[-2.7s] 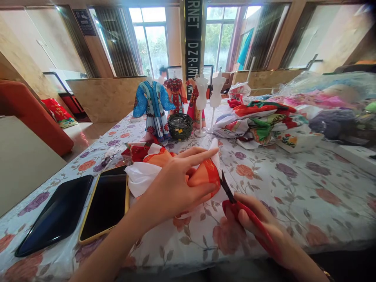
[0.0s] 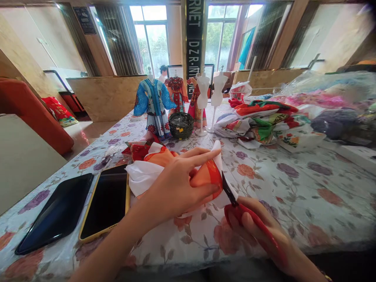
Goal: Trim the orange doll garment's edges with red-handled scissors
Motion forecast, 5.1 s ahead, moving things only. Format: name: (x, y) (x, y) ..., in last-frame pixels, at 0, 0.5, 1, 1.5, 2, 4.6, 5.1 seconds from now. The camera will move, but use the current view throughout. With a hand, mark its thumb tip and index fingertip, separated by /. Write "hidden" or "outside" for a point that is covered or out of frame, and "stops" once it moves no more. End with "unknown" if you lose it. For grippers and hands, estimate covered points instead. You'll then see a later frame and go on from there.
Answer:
right hand: (231, 210)/(241, 233) (229, 209)/(245, 235) (232, 209)/(236, 223) (238, 207)/(238, 225) (233, 202)/(239, 222) unknown

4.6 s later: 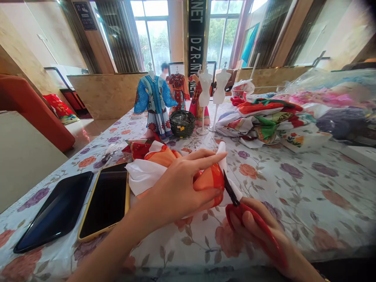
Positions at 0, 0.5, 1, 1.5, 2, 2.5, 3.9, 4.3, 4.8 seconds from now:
red-handled scissors: hidden (240, 210) (239, 209) (248, 200) (246, 187) (250, 171) (243, 195) stops
orange doll garment fabric with red and white edges: (197, 176) (197, 176) (192, 186) (190, 192) (189, 193) (177, 169) (192, 177) (193, 177) (196, 176)
left hand: (217, 189)/(233, 153) (218, 190)/(232, 153) (223, 187)/(230, 163) (222, 187)/(219, 187) (221, 183)/(209, 181) (233, 173)/(229, 172) (213, 189)/(211, 188) (214, 185)/(214, 181) (209, 181)/(215, 184)

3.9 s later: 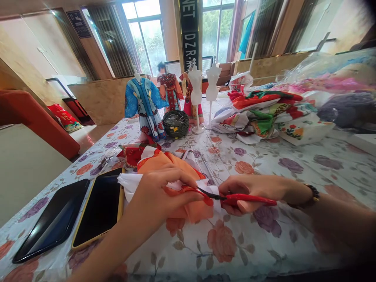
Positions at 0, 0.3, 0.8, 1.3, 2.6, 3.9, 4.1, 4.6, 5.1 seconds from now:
red-handled scissors: (231, 198) (231, 196) (231, 196) hidden (229, 205) (229, 208) (233, 206) (235, 207) (236, 209)
orange doll garment fabric with red and white edges: (177, 182) (177, 183) (179, 182) (177, 183) (173, 184) (172, 184) (172, 183) (171, 186) (172, 187)
left hand: (200, 194)/(197, 193) (199, 189)/(198, 186) (192, 186)/(199, 189) (202, 193)/(196, 192) (204, 204)/(203, 201) (203, 205)/(202, 202) (201, 205)/(202, 198) (201, 204)/(200, 203) (204, 205)/(200, 205)

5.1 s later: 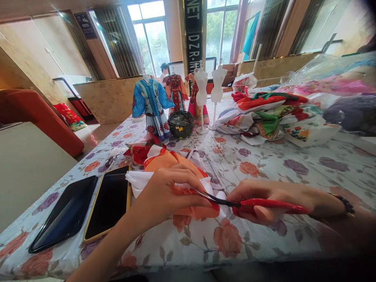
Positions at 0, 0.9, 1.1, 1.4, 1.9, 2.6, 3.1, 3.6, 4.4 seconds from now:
left hand: (213, 201)/(209, 201) (209, 200)/(204, 202) (210, 199)/(203, 201) (208, 198)/(203, 200) (207, 200)/(203, 200) (213, 198)/(208, 199) (221, 205)/(217, 203) (221, 207)/(215, 198) (220, 209)/(214, 205)
right hand: (243, 216)/(256, 222) (248, 220)/(262, 220) (245, 211)/(271, 218) (241, 209)/(271, 216) (242, 211)/(272, 221) (252, 226)/(255, 228) (248, 224)/(254, 223) (252, 224)/(263, 221) (252, 226)/(266, 224)

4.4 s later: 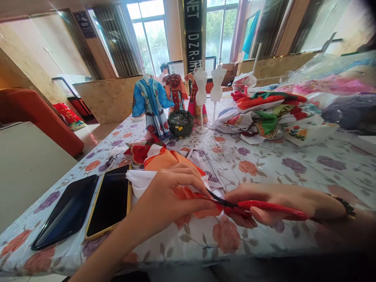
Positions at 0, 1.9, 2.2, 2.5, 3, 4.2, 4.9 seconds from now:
left hand: (218, 206)/(213, 202) (216, 203)/(210, 200) (213, 202)/(207, 199) (214, 202)/(207, 201) (212, 204)/(208, 195) (211, 199)/(205, 198) (211, 194)/(206, 194)

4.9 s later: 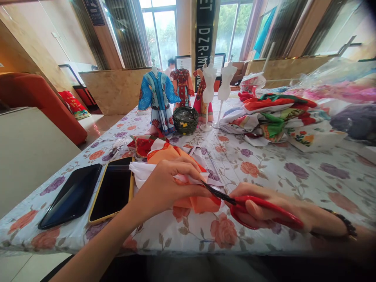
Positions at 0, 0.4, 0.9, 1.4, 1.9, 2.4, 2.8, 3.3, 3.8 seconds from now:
red-handled scissors: (240, 203) (239, 203) (236, 186) (234, 171) (234, 167) (231, 170) (240, 176) (245, 177) (249, 178)
orange doll garment fabric with red and white edges: (183, 176) (183, 176) (184, 174) (191, 174) (187, 173) (189, 171) (187, 174) (193, 192) (192, 192)
left hand: (213, 190)/(208, 190) (211, 193)/(205, 191) (203, 176)/(196, 154) (193, 178)/(194, 186) (172, 149)/(178, 147) (171, 140)/(173, 132) (173, 144)/(179, 137) (179, 179)/(183, 165) (191, 180)/(191, 180)

